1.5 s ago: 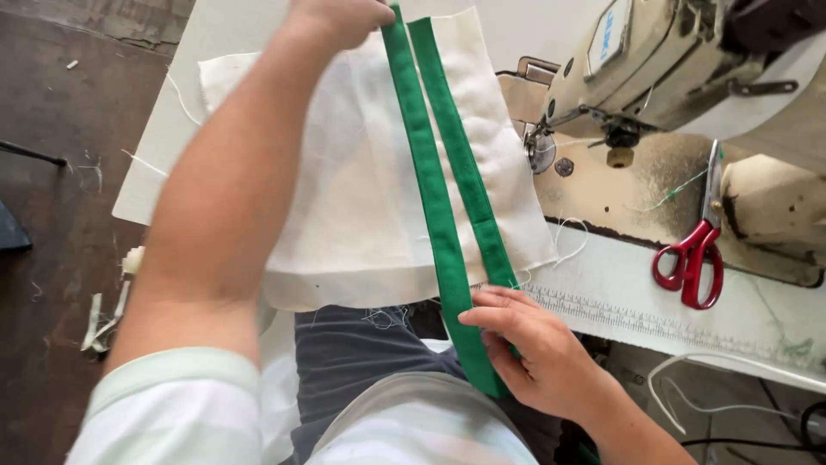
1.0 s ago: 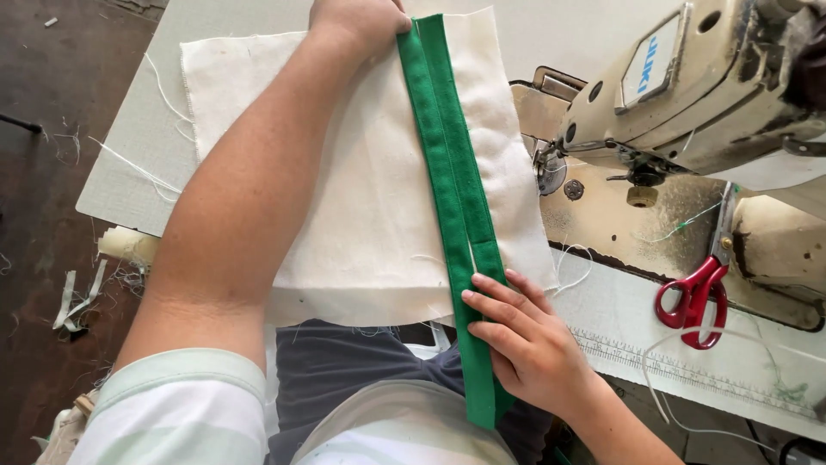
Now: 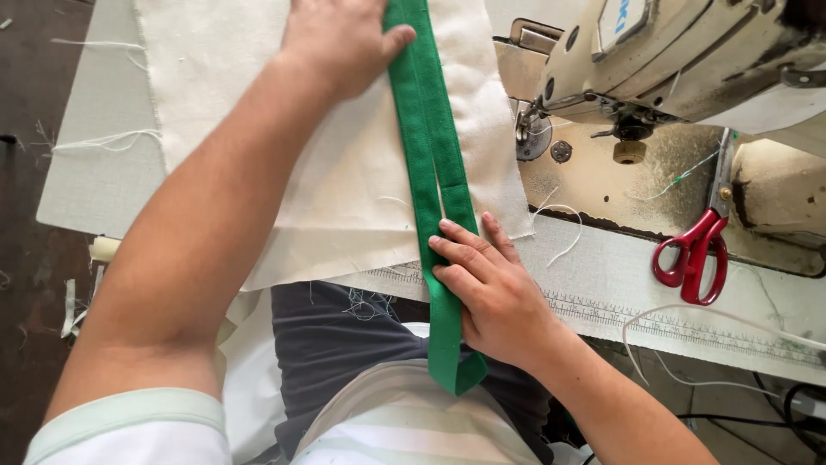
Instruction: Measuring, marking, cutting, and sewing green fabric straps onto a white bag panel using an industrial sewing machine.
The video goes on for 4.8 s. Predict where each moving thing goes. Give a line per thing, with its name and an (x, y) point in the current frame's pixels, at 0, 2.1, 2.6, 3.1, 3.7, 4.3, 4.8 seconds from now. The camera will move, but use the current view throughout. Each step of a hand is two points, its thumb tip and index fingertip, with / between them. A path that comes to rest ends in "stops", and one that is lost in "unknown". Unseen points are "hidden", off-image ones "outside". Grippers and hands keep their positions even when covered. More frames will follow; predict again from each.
white fabric bag panel: (336, 116) (333, 113) (339, 143) stops
red pen: hidden outside (537, 232) (485, 206) (481, 210) (530, 210) outside
left hand: (419, 39)/(394, 7) (429, 241)/(426, 155) (427, 241)/(429, 148) (424, 237)/(425, 146) (425, 237)/(424, 146) (429, 240)/(429, 145) (486, 232)/(475, 150)
right hand: (442, 285)/(438, 278) outside (489, 229)/(482, 216) (425, 190)/(461, 213) (426, 192)/(455, 215) (467, 192)/(491, 215) outside

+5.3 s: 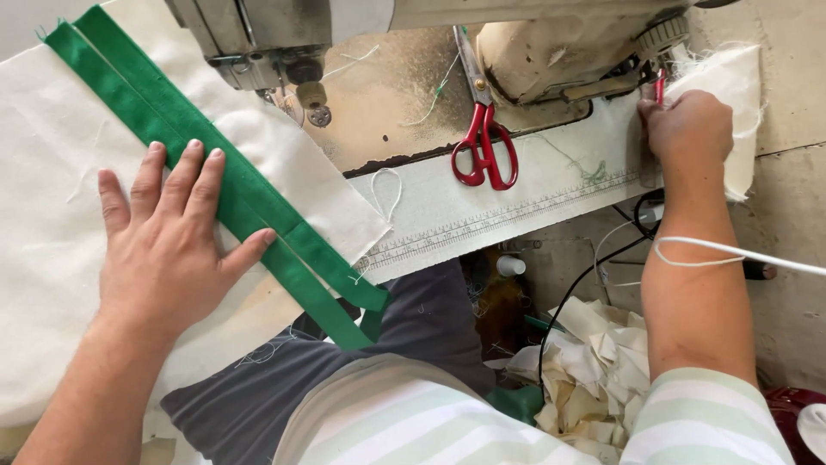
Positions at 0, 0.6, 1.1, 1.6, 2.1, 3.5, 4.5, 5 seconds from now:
white fabric bag panel: (136, 207) (141, 225) (191, 258) (326, 229) (326, 232) (413, 207) (424, 209) (425, 209)
green fabric strap: (213, 191) (214, 207) (197, 282) (289, 242) (288, 240) (337, 233) stops
red pen: (659, 97) hidden hidden (620, 129) stops
left hand: (269, 232)/(214, 151) (237, 272)/(178, 198) (190, 326)/(166, 274) (291, 276)/(270, 226) (286, 267)/(269, 211) (295, 263)/(254, 174) (308, 267)/(267, 174) (306, 230)/(266, 195)
right hand: (639, 100)/(665, 126) (217, 261)/(174, 217) (219, 297)/(191, 241) (326, 110)/(359, 104) (409, 78)/(430, 96) (305, 210)/(283, 164) stops

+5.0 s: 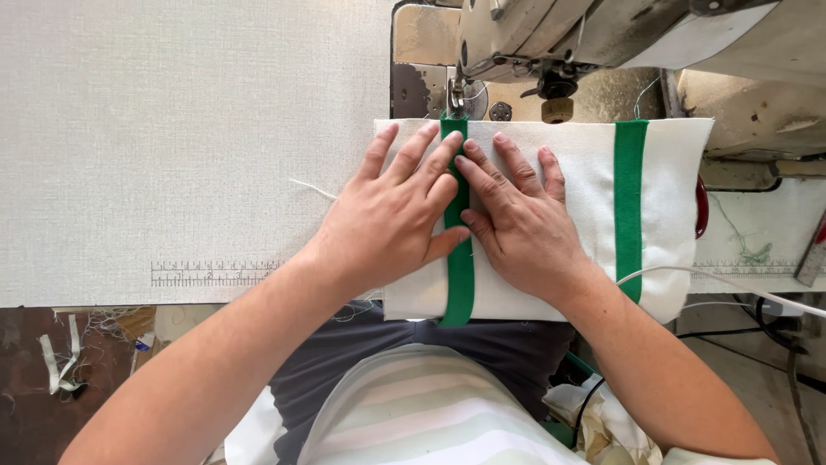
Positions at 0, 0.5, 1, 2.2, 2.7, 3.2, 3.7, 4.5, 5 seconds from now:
white fabric bag panel: (538, 226) (534, 210) (532, 215) (529, 220) (531, 222) (528, 228) (528, 200) (532, 181) (532, 188)
green fabric strap: (458, 232) (453, 217) (453, 223) (447, 229) (451, 226) (449, 233) (448, 209) (448, 192) (448, 196)
left hand: (472, 233)/(440, 185) (459, 201)/(454, 128) (462, 205)/(454, 126) (459, 205)/(452, 136) (453, 347)/(459, 265) (458, 262)/(453, 191) (460, 252)/(453, 180) (449, 351)/(460, 268) (456, 264)/(454, 197)
right hand: (466, 213)/(462, 159) (460, 196)/(460, 145) (479, 201)/(480, 145) (802, 178)/(812, 160) (477, 218)/(474, 215) (482, 287)/(480, 244) (466, 278)/(464, 213) (472, 160)/(475, 159) (483, 276)/(482, 239)

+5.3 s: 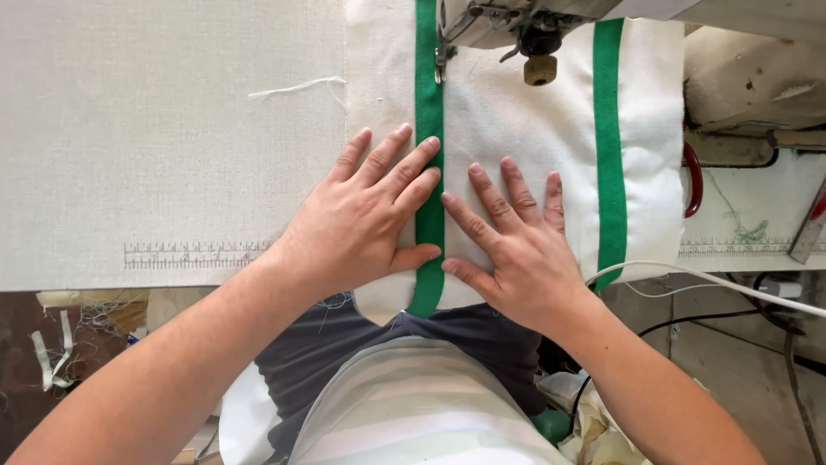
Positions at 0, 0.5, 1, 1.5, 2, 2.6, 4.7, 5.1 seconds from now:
white fabric bag panel: (514, 149) (512, 129) (516, 114) (517, 121) (517, 117) (511, 54) outside outside
green fabric strap: (429, 161) (428, 142) (430, 132) (431, 134) (434, 130) (431, 67) (423, 9) (423, 8)
left hand: (443, 253)/(436, 170) (442, 200)/(435, 116) (435, 336)/(426, 241) (444, 221)/(434, 155) (444, 219)/(435, 140) (441, 151)/(434, 68) (438, 96)/(438, 10) (438, 93)/(436, 9)
right hand: (444, 267)/(444, 196) (444, 215)/(441, 144) (460, 247)/(454, 202) (467, 267)/(448, 246) (469, 289)/(447, 245) (467, 222)/(446, 181) (798, 159)/(791, 147) (807, 178)/(797, 158)

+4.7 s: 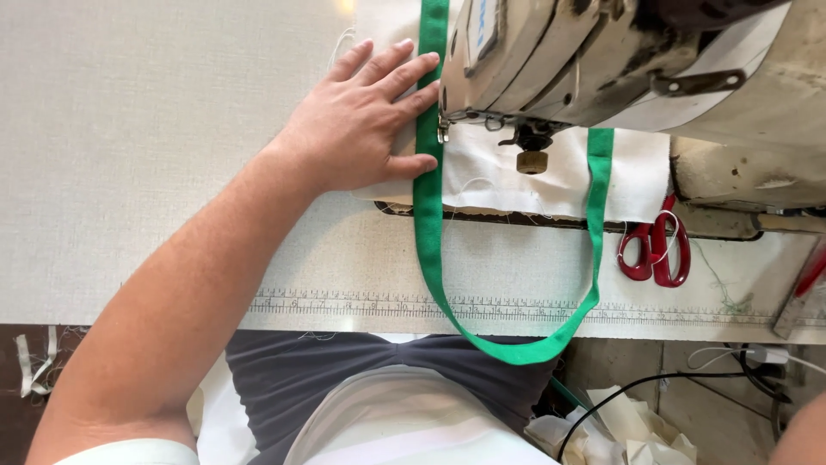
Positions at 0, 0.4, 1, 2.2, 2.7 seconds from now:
white fabric bag panel: (510, 65) (511, 66) (384, 71) (329, 70) (320, 75)
green fabric strap: (430, 84) (429, 84) (376, 84) (335, 149) (330, 145)
left hand: (438, 164)/(444, 83) (438, 163)/(442, 83) (364, 74)/(350, 47) (410, 190)/(428, 155) (413, 194)/(432, 150)
right hand: (783, 238)/(776, 227) (786, 271)/(776, 253) (544, 281)/(497, 275) (459, 189)/(439, 179) (755, 221)/(776, 210)

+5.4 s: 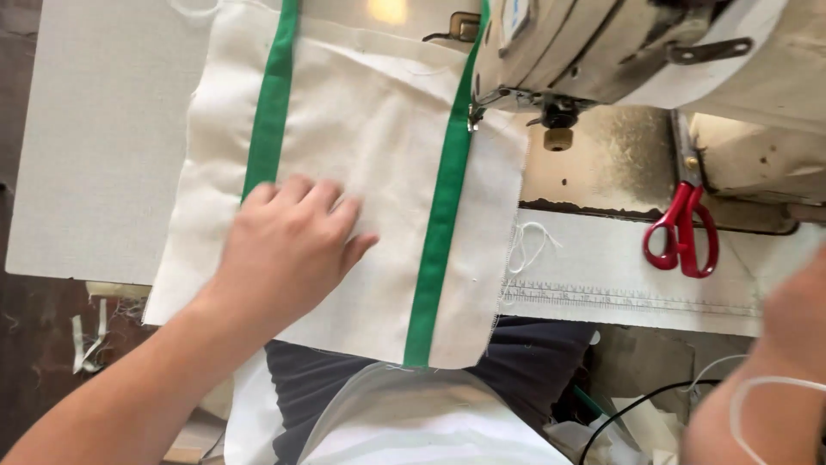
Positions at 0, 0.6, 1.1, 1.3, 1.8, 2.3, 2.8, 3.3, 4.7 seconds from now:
white fabric bag panel: (348, 194) (362, 212) (359, 171) (360, 161) (362, 146) (363, 112) (365, 102) (369, 64) (346, 23)
green fabric strap: (447, 194) (463, 211) (461, 178) (462, 170) (462, 152) (463, 119) (464, 108) (467, 70) (466, 22)
left hand: (373, 234)/(342, 221) (471, 253)/(471, 166) (466, 220)/(471, 131) (467, 225)/(469, 147) (465, 282)/(467, 191) (471, 245)/(470, 155) (462, 239)/(461, 165) (468, 183)/(467, 107) (474, 104)/(482, 24)
right hand: (802, 241)/(824, 243) (478, 296)/(481, 231) (471, 273)/(472, 202) (468, 274)/(473, 206) (467, 293)/(469, 228) (467, 269)/(463, 237) (473, 289)/(467, 251) (477, 236)/(472, 193) unknown

